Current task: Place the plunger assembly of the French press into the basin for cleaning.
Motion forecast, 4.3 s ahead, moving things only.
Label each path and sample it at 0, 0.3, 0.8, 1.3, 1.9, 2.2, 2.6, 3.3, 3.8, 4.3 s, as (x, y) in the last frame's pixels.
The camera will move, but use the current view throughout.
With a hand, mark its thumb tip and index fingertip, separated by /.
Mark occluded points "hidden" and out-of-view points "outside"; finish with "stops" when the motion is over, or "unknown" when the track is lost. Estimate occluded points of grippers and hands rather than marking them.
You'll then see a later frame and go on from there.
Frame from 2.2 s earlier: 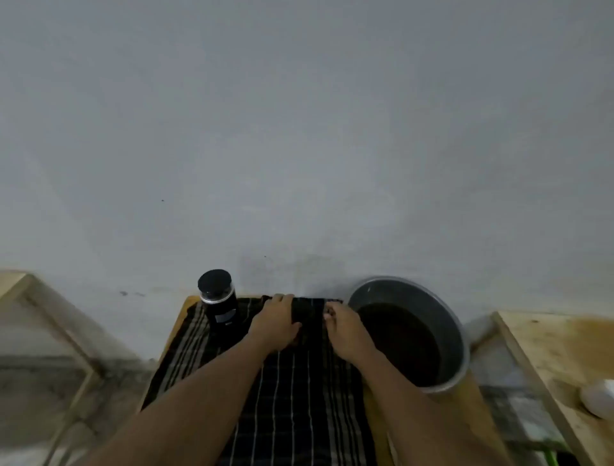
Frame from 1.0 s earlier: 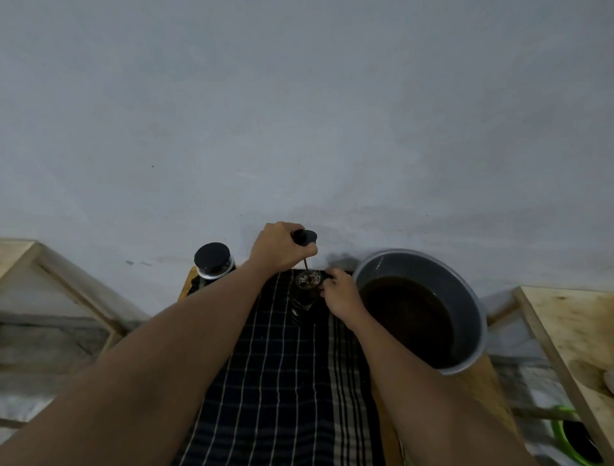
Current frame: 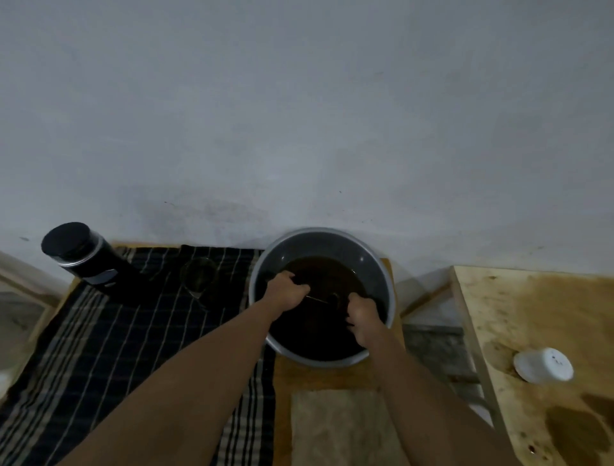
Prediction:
French press plunger with black lid: (317, 299) (317, 296) (317, 297) (314, 293) (314, 295) (311, 294) (317, 300) (322, 290) (321, 283) (319, 300)
left hand: (309, 285)/(293, 274) (305, 284)/(292, 279) (306, 284)/(300, 282) (297, 283)/(298, 285) (308, 298)/(293, 283) (311, 303)/(297, 283) (321, 275)/(310, 289) (308, 303)/(308, 301) (309, 302)/(306, 303) (312, 293)/(309, 298)
right hand: (350, 299)/(344, 305) (345, 287)/(338, 291) (337, 284)/(326, 289) (322, 299)/(321, 305) (310, 286)/(301, 299) (313, 288)/(308, 297) (333, 291)/(329, 292) (322, 305)/(320, 306) (321, 296)/(318, 284) (324, 301)/(319, 297)

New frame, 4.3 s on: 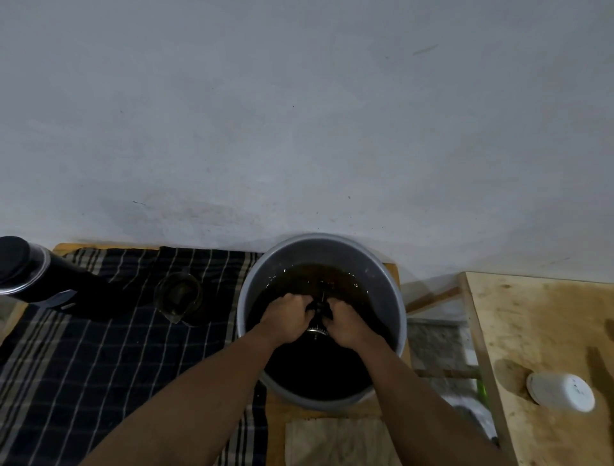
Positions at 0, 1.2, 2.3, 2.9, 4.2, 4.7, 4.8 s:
French press plunger with black lid: (319, 315) (317, 319) (320, 304) (324, 308) (318, 288) (315, 278) (296, 283)
left hand: (311, 308)/(307, 312) (311, 311)/(301, 297) (323, 333)/(300, 304) (330, 317)/(308, 311) (304, 288)/(290, 273) (298, 277)/(283, 262) (277, 275)/(263, 265)
right hand: (324, 317)/(319, 311) (333, 295)/(324, 299) (306, 301)/(303, 311) (339, 294)/(334, 300) (341, 290)/(344, 281) (341, 280)/(346, 271) (323, 281)/(327, 276)

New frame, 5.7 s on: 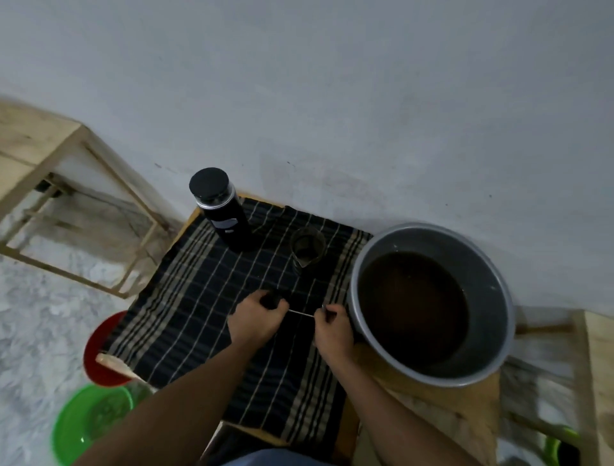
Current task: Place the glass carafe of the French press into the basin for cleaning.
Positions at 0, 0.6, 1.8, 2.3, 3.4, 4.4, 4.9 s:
glass French press carafe: (309, 251) (312, 246) (413, 291) (413, 288) (431, 282) (424, 294) (425, 294)
left hand: (283, 297)/(271, 293) (308, 264)/(299, 234) (395, 306)/(405, 274) (396, 300)/(403, 271) (435, 265)/(415, 250) (403, 313)/(408, 282) (413, 312)/(413, 284)
right hand: (318, 306)/(321, 306) (297, 238)/(329, 221) (447, 267)/(425, 287) (431, 279)/(422, 290) (450, 281)/(431, 280) (450, 281)/(437, 292) (431, 286)/(433, 282)

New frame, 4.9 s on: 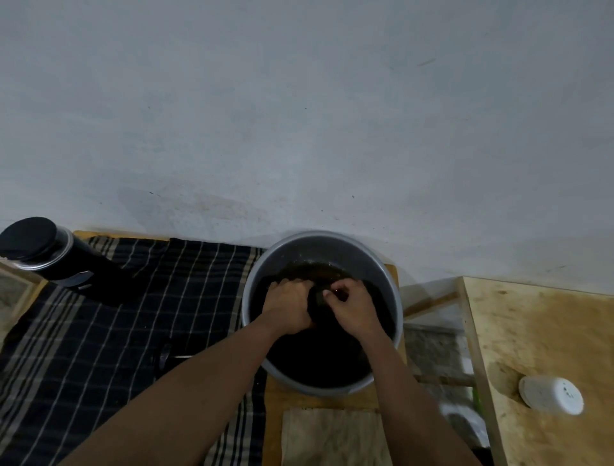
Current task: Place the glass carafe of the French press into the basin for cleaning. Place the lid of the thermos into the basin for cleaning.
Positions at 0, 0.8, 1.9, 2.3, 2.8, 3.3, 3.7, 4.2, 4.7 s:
glass French press carafe: (321, 302) (324, 278) (324, 284) (307, 255) (181, 269) (194, 292) (198, 289) stops
left hand: (316, 322)/(313, 293) (325, 280)/(320, 265) (336, 313)/(321, 271) (312, 284)/(294, 247) (178, 295)/(171, 257) (190, 314)/(185, 274) (97, 296)/(74, 315) (67, 267)/(36, 244) (67, 264)/(34, 241)
right hand: (326, 291)/(329, 287) (327, 291)/(298, 306) (352, 267)/(341, 264) (340, 235)/(332, 231) (215, 266)/(211, 265) (223, 288)/(210, 301) (128, 220)/(134, 223) (12, 271)/(16, 221) (7, 268)/(17, 224)

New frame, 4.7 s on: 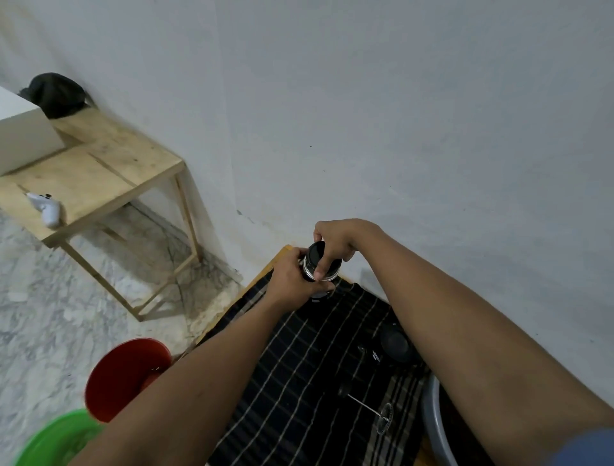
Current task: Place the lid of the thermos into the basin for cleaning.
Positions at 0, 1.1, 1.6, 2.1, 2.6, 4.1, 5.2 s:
round black thermos lid: (321, 258) (356, 240) (517, 370) (485, 442) (480, 427) (480, 422) (525, 413)
left hand: (332, 285)/(310, 256) (351, 269)/(337, 231) (499, 351)/(512, 354) (467, 428)/(469, 435) (474, 416)/(471, 410) (467, 424)/(464, 409) (505, 402)/(508, 393)
right hand: (314, 276)/(317, 244) (358, 262)/(361, 227) (503, 397)/(527, 368) (481, 452)/(483, 435) (488, 419)/(477, 427) (485, 435)/(482, 430) (528, 416)/(526, 412)

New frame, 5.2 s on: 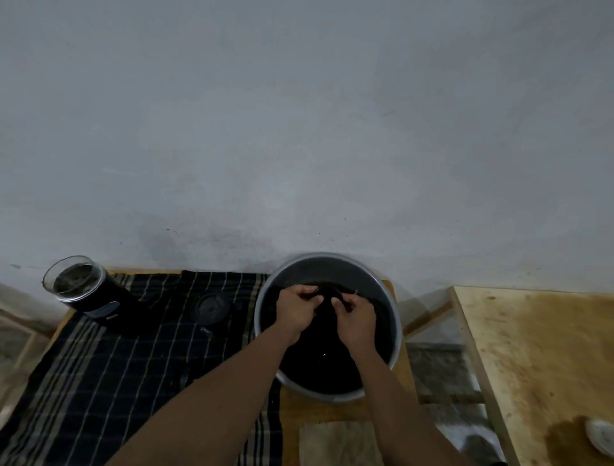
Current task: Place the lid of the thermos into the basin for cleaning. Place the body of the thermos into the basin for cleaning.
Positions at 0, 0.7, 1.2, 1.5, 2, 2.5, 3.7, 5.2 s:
round black thermos lid: (327, 300) (233, 291) (122, 366) (133, 382) stops
black thermos body with clear rim: (94, 298) (94, 298) (94, 298) (94, 298) (94, 295) (67, 286) (92, 313) (94, 315)
dark thermos bottom cup: (126, 321) (126, 321) (126, 321) (126, 321) (120, 327) (125, 326) (153, 333) (315, 313)
left hand: (320, 299)/(318, 291) (226, 286)/(222, 286) (115, 362)/(110, 364) (116, 382)/(120, 380) (113, 321)/(79, 310) (104, 289)/(93, 281) (130, 321)/(101, 306) (310, 325)/(303, 292)
right hand: (335, 299)/(338, 297) (241, 285)/(253, 281) (133, 360)/(130, 360) (134, 374)/(155, 361) (146, 328)/(154, 314) (95, 363)/(116, 325) (117, 364)/(145, 310) (310, 308)/(310, 309)

